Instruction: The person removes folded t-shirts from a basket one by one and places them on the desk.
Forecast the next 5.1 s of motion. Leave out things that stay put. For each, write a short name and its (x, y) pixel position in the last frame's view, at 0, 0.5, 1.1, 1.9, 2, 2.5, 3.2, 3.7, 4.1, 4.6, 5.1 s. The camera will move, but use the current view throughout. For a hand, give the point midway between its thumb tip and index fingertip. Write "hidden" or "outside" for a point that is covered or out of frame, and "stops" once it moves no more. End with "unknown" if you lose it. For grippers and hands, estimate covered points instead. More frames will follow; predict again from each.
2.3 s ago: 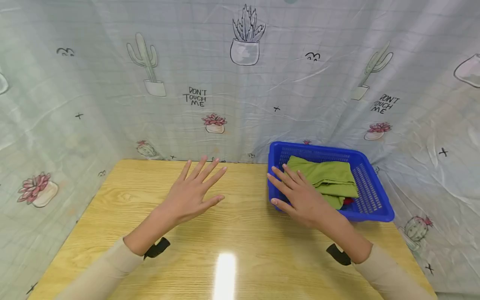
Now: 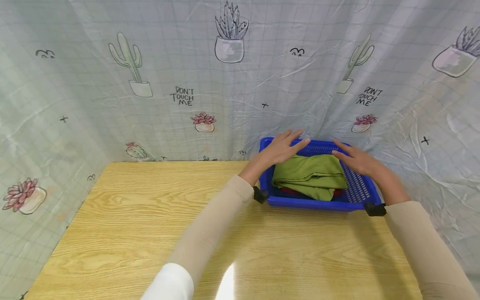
folded green t-shirt: (309, 176) (309, 176) (310, 174) (315, 172) (314, 173) (315, 169) (307, 160) (293, 160) (283, 161) (262, 165) (249, 170)
left hand: (305, 135) (298, 151) (290, 163) (296, 160) (297, 162) (295, 157) (285, 144) (269, 144) (259, 145) (241, 152) (230, 158)
right hand: (332, 146) (325, 156) (321, 157) (325, 157) (324, 159) (323, 156) (320, 148) (308, 148) (299, 149) (279, 154) (268, 161)

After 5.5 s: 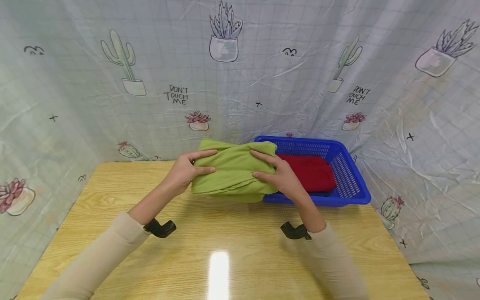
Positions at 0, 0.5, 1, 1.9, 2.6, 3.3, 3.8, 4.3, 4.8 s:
folded green t-shirt: (234, 170) (214, 172) (186, 173) (157, 171) (151, 173) (153, 179) stops
left hand: (214, 160) (194, 165) (168, 166) (139, 164) (133, 164) (134, 172) (136, 174) (160, 162) (188, 164)
right hand: (250, 162) (227, 164) (201, 163) (172, 159) (167, 160) (172, 168) (173, 171) (189, 170) (215, 164)

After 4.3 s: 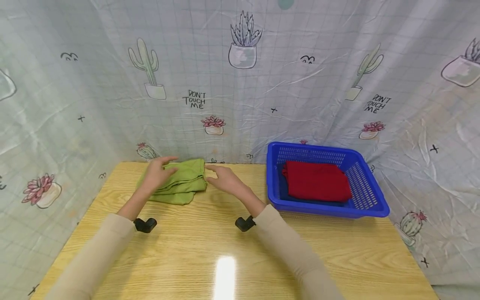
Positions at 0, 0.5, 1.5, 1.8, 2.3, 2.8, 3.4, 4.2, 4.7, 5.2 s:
left hand: (176, 163) (203, 166) (250, 176) (270, 174) (290, 161) (297, 159) (295, 163) (301, 171) (297, 171) (296, 167)
right hand: (204, 172) (229, 168) (284, 174) (300, 174) (323, 165) (330, 168) (332, 170) (332, 164) (326, 168) (326, 162)

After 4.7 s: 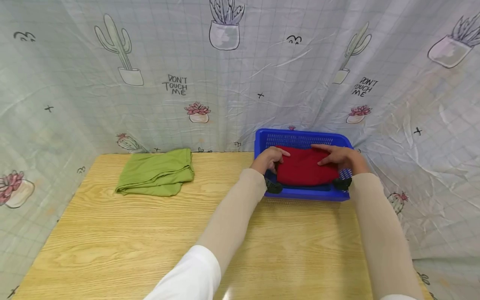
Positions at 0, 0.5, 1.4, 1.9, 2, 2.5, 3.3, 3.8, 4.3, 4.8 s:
folded red t-shirt: (307, 166) (306, 161) (302, 156) (307, 149) (306, 147) (289, 151) (251, 160) (229, 164) (215, 166) (212, 166)
left hand: (285, 160) (284, 155) (287, 146) (293, 142) (291, 140) (269, 144) (231, 154) (212, 158) (202, 161) (198, 163)
right hand: (314, 155) (314, 149) (309, 147) (319, 139) (318, 139) (303, 140) (266, 150) (245, 153) (227, 157) (223, 156)

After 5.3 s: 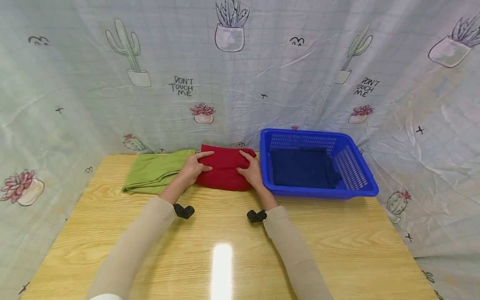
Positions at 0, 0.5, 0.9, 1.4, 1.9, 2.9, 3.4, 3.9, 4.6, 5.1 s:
left hand: (211, 159) (214, 162) (214, 162) (214, 162) (216, 161) (221, 152) (235, 152) (254, 145) (279, 128) (287, 123)
right hand: (238, 160) (242, 157) (242, 159) (246, 159) (243, 157) (239, 163) (275, 151) (299, 138) (315, 126) (318, 128)

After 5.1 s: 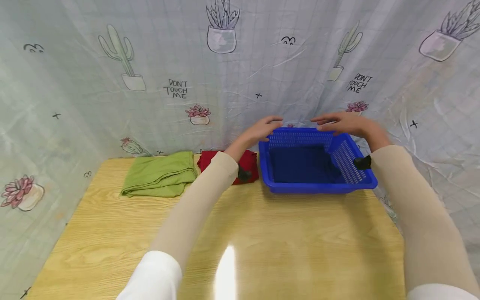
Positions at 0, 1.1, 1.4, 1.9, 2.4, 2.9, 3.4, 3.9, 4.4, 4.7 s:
folded navy blue t-shirt: (303, 165) (304, 165) (306, 164) (310, 160) (308, 149) (305, 143) (295, 147) (283, 155) (276, 159) (264, 165)
left hand: (281, 122) (290, 153) (290, 155) (294, 152) (295, 142) (289, 138) (276, 143) (263, 153) (256, 156) (245, 161)
right hand: (313, 126) (313, 152) (314, 154) (315, 148) (318, 136) (318, 129) (307, 133) (296, 142) (289, 146) (279, 151)

